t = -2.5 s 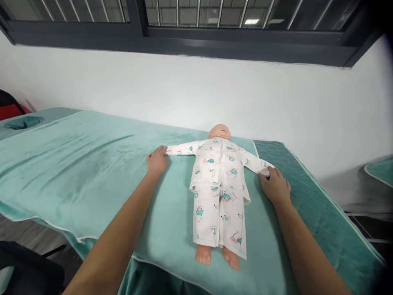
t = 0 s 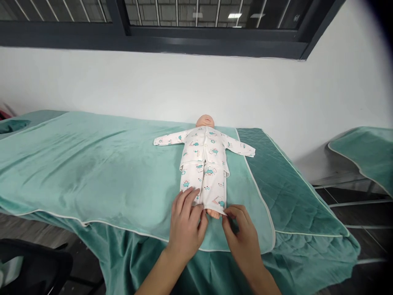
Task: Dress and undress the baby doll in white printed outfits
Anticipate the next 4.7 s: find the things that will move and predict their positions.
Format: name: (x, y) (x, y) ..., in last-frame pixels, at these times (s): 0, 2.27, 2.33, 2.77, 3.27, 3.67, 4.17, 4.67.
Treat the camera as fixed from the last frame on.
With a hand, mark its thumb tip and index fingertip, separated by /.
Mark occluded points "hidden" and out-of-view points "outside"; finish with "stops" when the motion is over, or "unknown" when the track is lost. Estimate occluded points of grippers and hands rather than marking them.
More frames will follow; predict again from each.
cream baby outfit with green prints: hidden (114, 223) (143, 219) (205, 183) (246, 188) (274, 191) stops
left hand: (201, 212)/(206, 210) (76, 263)/(59, 252) (105, 256)/(84, 237) (205, 209)/(198, 177) (167, 182)/(168, 178) (186, 142)/(188, 148) (188, 135)/(188, 140) (201, 122)/(205, 122)
right hand: (226, 217)/(224, 213) (180, 271)/(185, 220) (174, 271)/(195, 198) (214, 217)/(232, 162) unknown

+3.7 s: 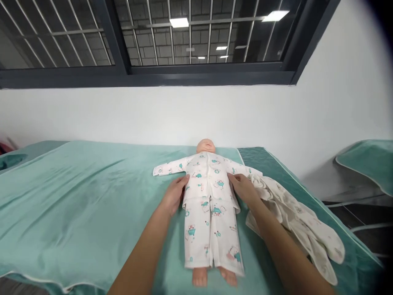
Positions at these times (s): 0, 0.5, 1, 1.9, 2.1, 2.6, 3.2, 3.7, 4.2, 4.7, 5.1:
left hand: (190, 175)/(192, 180) (191, 166)/(192, 169) (203, 149)/(208, 148) (204, 150)/(210, 147) (204, 150)/(211, 147) (204, 151)/(212, 149) (206, 154)/(210, 154) (206, 158)/(210, 156) stops
right hand: (229, 174)/(229, 178) (228, 165)/(227, 170) (212, 149)/(210, 150) (212, 150)/(208, 151) (211, 151)/(207, 152) (213, 151)/(208, 147) (218, 153)/(215, 151) (217, 160)/(213, 158) (216, 160)/(210, 158) stops

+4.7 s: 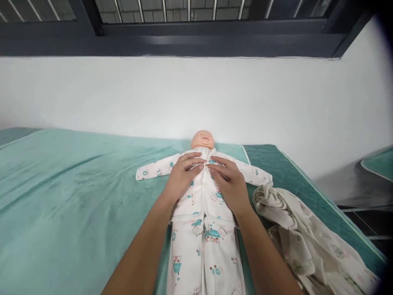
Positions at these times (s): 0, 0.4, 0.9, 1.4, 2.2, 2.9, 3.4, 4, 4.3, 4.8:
white pajama shirt with teal prints: (204, 185) (205, 185) (205, 186) (206, 186) (205, 185) (207, 186) (204, 190) (202, 192) stops
left hand: (203, 165)/(208, 161) (203, 165)/(209, 162) (205, 168)/(212, 165) (204, 168)/(210, 165) (201, 165)/(207, 164) (202, 169)/(201, 165) (203, 184)/(205, 185) (202, 183)/(202, 186) stops
right hand: (214, 169)/(206, 166) (214, 171)/(206, 167) (214, 170)/(206, 162) (214, 170)/(206, 161) (208, 166)/(207, 166) (226, 166)/(224, 168) (214, 171)/(210, 181) (205, 185)/(207, 190) (206, 185)/(206, 189) (206, 184)/(206, 187)

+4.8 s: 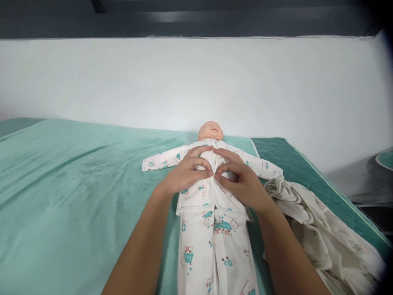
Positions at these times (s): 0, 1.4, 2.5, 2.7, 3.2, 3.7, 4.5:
white pajama shirt with teal prints: (213, 184) (214, 186) (237, 174) (246, 179) (245, 192) (246, 173) (242, 178)
left hand: (212, 173)/(213, 176) (218, 179)/(216, 176) (194, 151)/(191, 152) (175, 150)/(176, 152) (188, 153)/(193, 146) (172, 153)/(177, 147) (176, 156)/(177, 146)
right hand: (217, 176)/(217, 178) (216, 175)/(215, 179) (233, 157)/(233, 154) (249, 161)/(250, 155) (237, 157)/(231, 149) (252, 155)/(246, 154) (238, 155)/(233, 147)

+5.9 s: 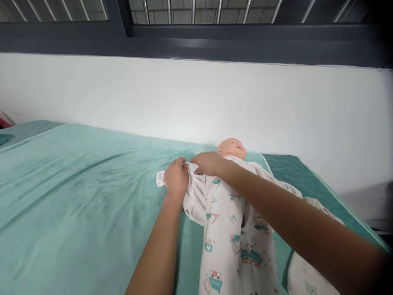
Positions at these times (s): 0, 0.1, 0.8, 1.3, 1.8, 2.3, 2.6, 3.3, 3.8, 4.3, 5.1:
white pajama shirt with teal prints: (195, 195) (197, 194) (197, 197) (196, 194) (276, 202) (271, 195) (274, 200) (268, 198) (295, 209) stops
white pajama pants with teal prints: (231, 234) (231, 234) (231, 234) (231, 234) (231, 234) (231, 234) (231, 234) (231, 234) (231, 234) (231, 234) (227, 245)
baby doll: (230, 215) (233, 214) (232, 215) (228, 211) (229, 210) (222, 207) (220, 212) (211, 206) (214, 212) (221, 211) (221, 211)
left hand: (183, 165)/(186, 161) (182, 164)/(185, 161) (188, 170)/(191, 157) (181, 172)/(184, 160) (261, 172)/(258, 173) (251, 173)/(253, 169) (259, 180)/(257, 173) (245, 164)/(247, 159) (256, 171)/(257, 163) (238, 172)/(238, 163) (217, 184)/(218, 184)
right hand: (196, 172)/(197, 167) (200, 168)/(200, 166) (195, 166)/(192, 160) (261, 176)/(257, 170) (262, 172)/(258, 170) (270, 173)/(265, 172) (266, 173)/(261, 175) (273, 172)/(268, 170) (296, 175)/(300, 166) (254, 172)/(247, 161) (250, 187)/(240, 180)

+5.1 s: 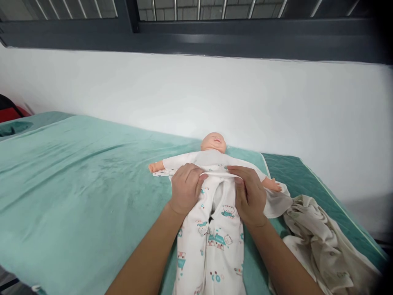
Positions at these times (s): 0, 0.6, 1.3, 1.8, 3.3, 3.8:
white pajama pants with teal prints: (211, 232) (211, 235) (211, 239) stops
left hand: (204, 173)/(206, 174) (214, 175)/(209, 170) (215, 177)/(205, 188) (199, 171)/(189, 185) (180, 201)/(190, 192) (187, 196)/(190, 191)
right hand: (235, 178)/(226, 171) (219, 177)/(222, 169) (222, 184)/(234, 195) (220, 183)/(234, 192) (239, 200)/(240, 204) (237, 196)/(238, 190)

